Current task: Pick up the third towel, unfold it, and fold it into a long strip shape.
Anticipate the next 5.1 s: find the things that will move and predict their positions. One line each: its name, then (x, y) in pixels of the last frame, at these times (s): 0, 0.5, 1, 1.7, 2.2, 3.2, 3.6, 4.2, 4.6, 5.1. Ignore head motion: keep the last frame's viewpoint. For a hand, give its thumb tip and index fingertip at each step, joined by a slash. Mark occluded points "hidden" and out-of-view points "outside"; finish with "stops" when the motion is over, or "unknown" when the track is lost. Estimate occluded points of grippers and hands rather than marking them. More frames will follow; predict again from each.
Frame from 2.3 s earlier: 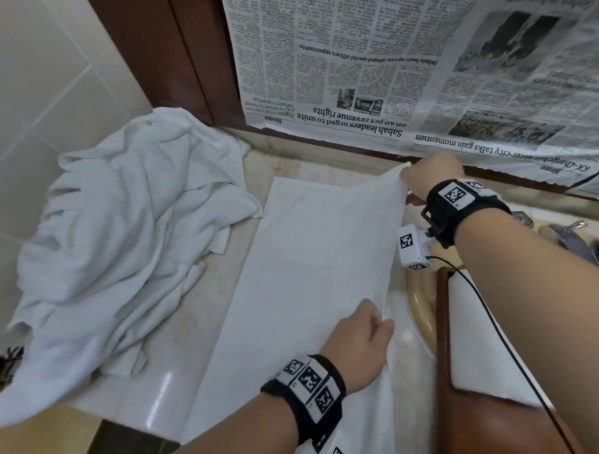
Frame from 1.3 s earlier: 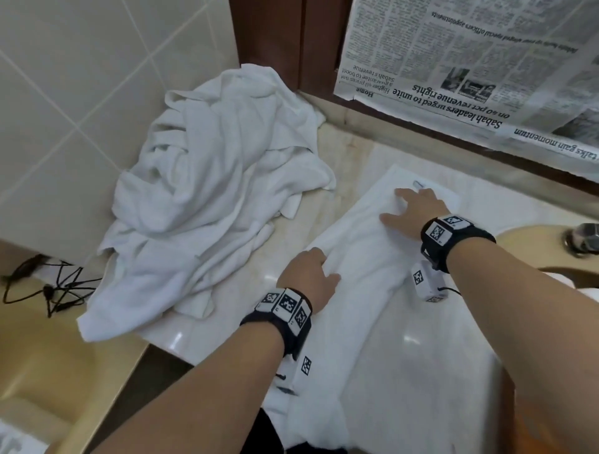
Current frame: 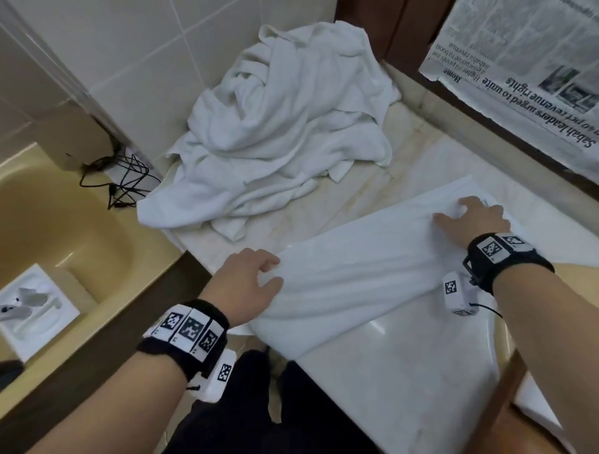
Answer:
white hand towel: (360, 270) (380, 264) (380, 263) (372, 257) (368, 255) (368, 261) (365, 261) (367, 257) (364, 255) (376, 256)
left hand: (281, 279)/(280, 265) (309, 261)/(291, 268) (306, 259)/(295, 269) (284, 250)/(274, 264) (289, 244)/(271, 255) (274, 257)/(259, 268) (348, 307)/(322, 249) (356, 323)/(322, 246) (336, 322)/(312, 253) (354, 332)/(329, 252)
right hand: (439, 213)/(465, 202) (480, 196)/(482, 183) (469, 187)/(477, 196) (466, 176)/(473, 181) (470, 174)/(477, 180) (468, 178)/(477, 182) (416, 205)/(456, 171) (407, 226)/(446, 172) (382, 246)/(398, 196) (376, 243)/(382, 198)

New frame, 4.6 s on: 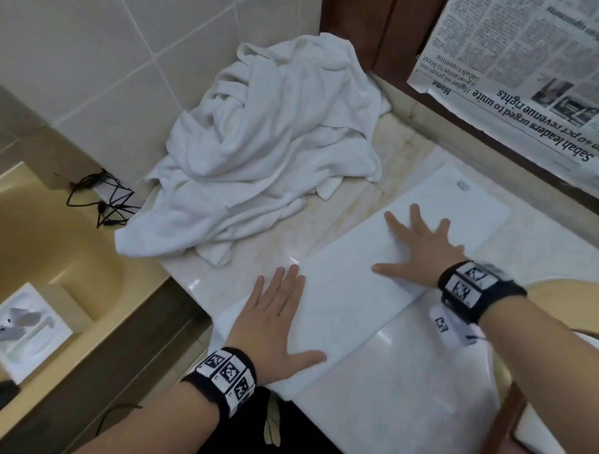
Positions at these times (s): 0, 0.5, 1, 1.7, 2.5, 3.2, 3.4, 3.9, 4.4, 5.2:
white hand towel: (354, 279) (366, 280) (394, 252) (392, 244) (391, 259) (390, 260) (390, 260) (385, 272) (387, 276) (386, 283)
left hand: (325, 353)/(299, 278) (344, 363)/(317, 276) (354, 354)/(331, 277) (330, 357)/(316, 306) (284, 342)/(292, 334) (285, 333)/(295, 323) (288, 333)/(297, 323) (272, 338)/(284, 331) (274, 344)/(284, 340) (304, 301)/(308, 291)
right hand: (373, 269)/(388, 214) (366, 266)/(372, 217) (409, 236)/(405, 188) (387, 255)/(398, 206) (355, 375)/(361, 374) (347, 365)/(363, 351) (359, 372)/(371, 352) (338, 401)/(368, 359) (333, 412)/(361, 370) (335, 420)/(348, 380)

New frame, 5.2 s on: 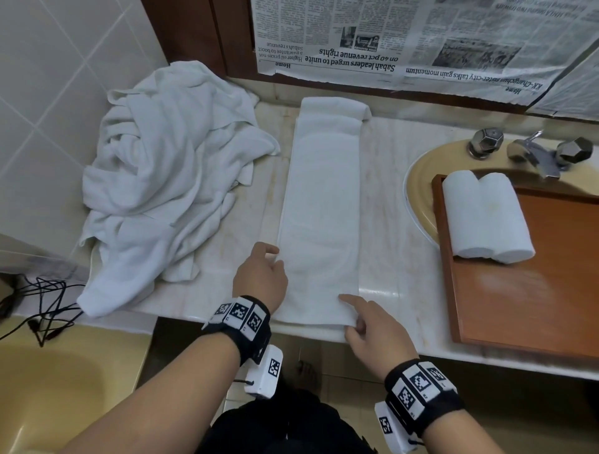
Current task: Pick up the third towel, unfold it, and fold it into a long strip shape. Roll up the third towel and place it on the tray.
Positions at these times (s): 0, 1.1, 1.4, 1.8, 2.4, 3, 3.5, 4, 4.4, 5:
left hand: (276, 259)/(274, 250) (324, 318)/(283, 260) (325, 319)/(283, 260) (324, 321)/(282, 259) (294, 339)/(300, 302) (277, 332)/(293, 310) (281, 325)/(278, 322) (281, 310)/(266, 309) (253, 329)/(273, 326) (276, 317)/(280, 311)
right hand: (347, 325)/(340, 292) (351, 276)/(359, 246) (308, 256)/(293, 230) (326, 190)/(322, 168) (330, 344)/(329, 301) (348, 339)/(334, 319) (344, 338)/(340, 335) (344, 323)/(356, 315) (348, 331)/(337, 325) (346, 328)/(341, 326)

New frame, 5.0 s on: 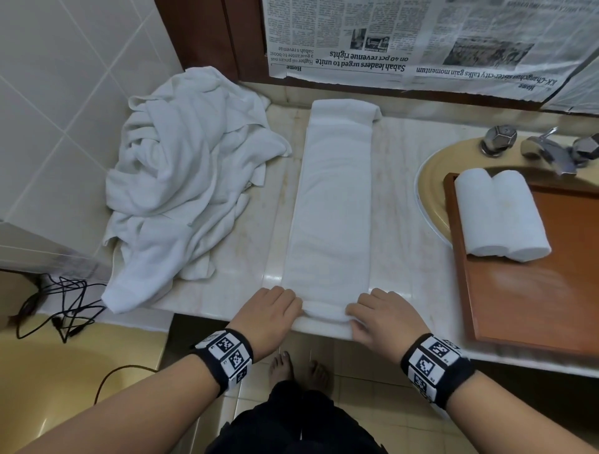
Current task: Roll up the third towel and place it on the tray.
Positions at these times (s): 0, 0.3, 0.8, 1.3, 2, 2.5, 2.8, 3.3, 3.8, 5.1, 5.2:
left hand: (289, 315)/(293, 309) (299, 302)/(291, 307) (305, 295)/(295, 289) (303, 311)/(298, 297) (302, 291)/(297, 291) (305, 281)/(296, 276) (301, 289)/(296, 291) (304, 292)/(301, 286) (304, 289)/(302, 284) (301, 301)/(296, 287) (301, 297)/(296, 285)
right hand: (359, 325)/(354, 323) (356, 308)/(346, 305) (358, 299)/(352, 298) (357, 327)/(348, 308) (356, 299)/(347, 294) (358, 296)/(354, 293) (359, 316)/(356, 302) (362, 315)/(356, 297) (360, 301)/(355, 296) (362, 313)/(357, 289) (362, 311)/(357, 287)

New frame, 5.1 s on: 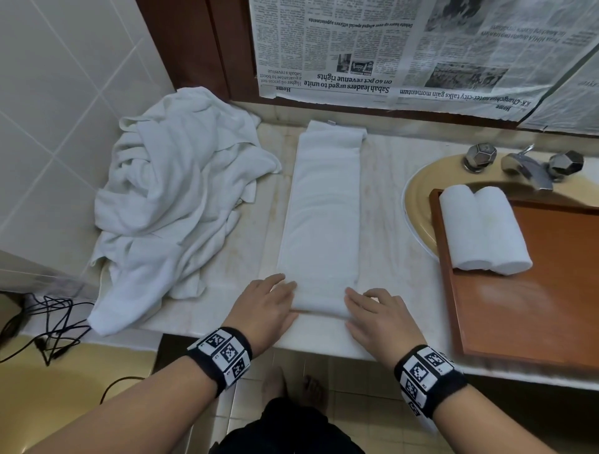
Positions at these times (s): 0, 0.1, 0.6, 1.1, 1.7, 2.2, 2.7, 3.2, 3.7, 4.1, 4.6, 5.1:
white hand towel: (323, 222) (323, 222) (324, 222) (323, 216) (323, 214) (322, 214) (321, 213) (321, 209) stops
left hand: (291, 318)/(286, 304) (292, 314)/(287, 302) (290, 296)/(288, 287) (288, 272)/(281, 278) (296, 291)/(285, 280) (291, 293)/(282, 281) (286, 272)/(284, 273) (290, 255)/(274, 263) (294, 276)/(285, 259) (285, 284)/(283, 263) (287, 272)/(283, 260) (287, 251)/(262, 273)
right hand: (352, 329)/(347, 305) (353, 327)/(347, 303) (355, 320)/(352, 304) (351, 299)/(356, 299) (348, 316)/(349, 295) (349, 310)/(347, 292) (346, 292)/(345, 285) (350, 278)/(354, 271) (345, 286)/(346, 274) (347, 286)/(345, 258) (350, 285)/(347, 270) (350, 269)/(355, 268)

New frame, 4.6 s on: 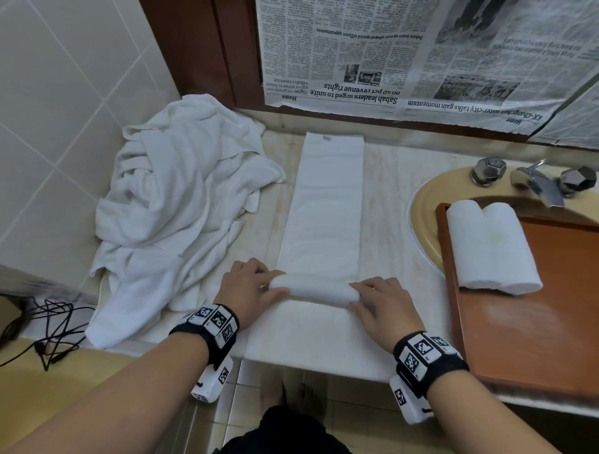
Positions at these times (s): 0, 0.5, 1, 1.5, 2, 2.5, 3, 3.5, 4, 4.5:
white hand towel: (325, 225) (324, 221) (324, 217) (319, 225) (317, 224) (318, 221) (317, 224) (312, 235) (312, 232) (312, 228)
left hand: (288, 287)/(285, 273) (289, 265)/(264, 287) (288, 259)/(288, 259) (296, 288)/(288, 265) (287, 271)/(282, 268) (284, 253)/(274, 266) (295, 294)/(279, 272) (281, 287)/(274, 271) (274, 261)/(262, 285) (278, 252)/(271, 253)
right hand: (353, 301)/(350, 285) (353, 285)/(358, 284) (355, 285)/(352, 273) (349, 293)/(350, 275) (350, 278)/(343, 275) (349, 261)/(354, 259) (346, 294)/(350, 275) (344, 300)/(344, 280) (342, 277)/(349, 286) (342, 266)/(345, 264)

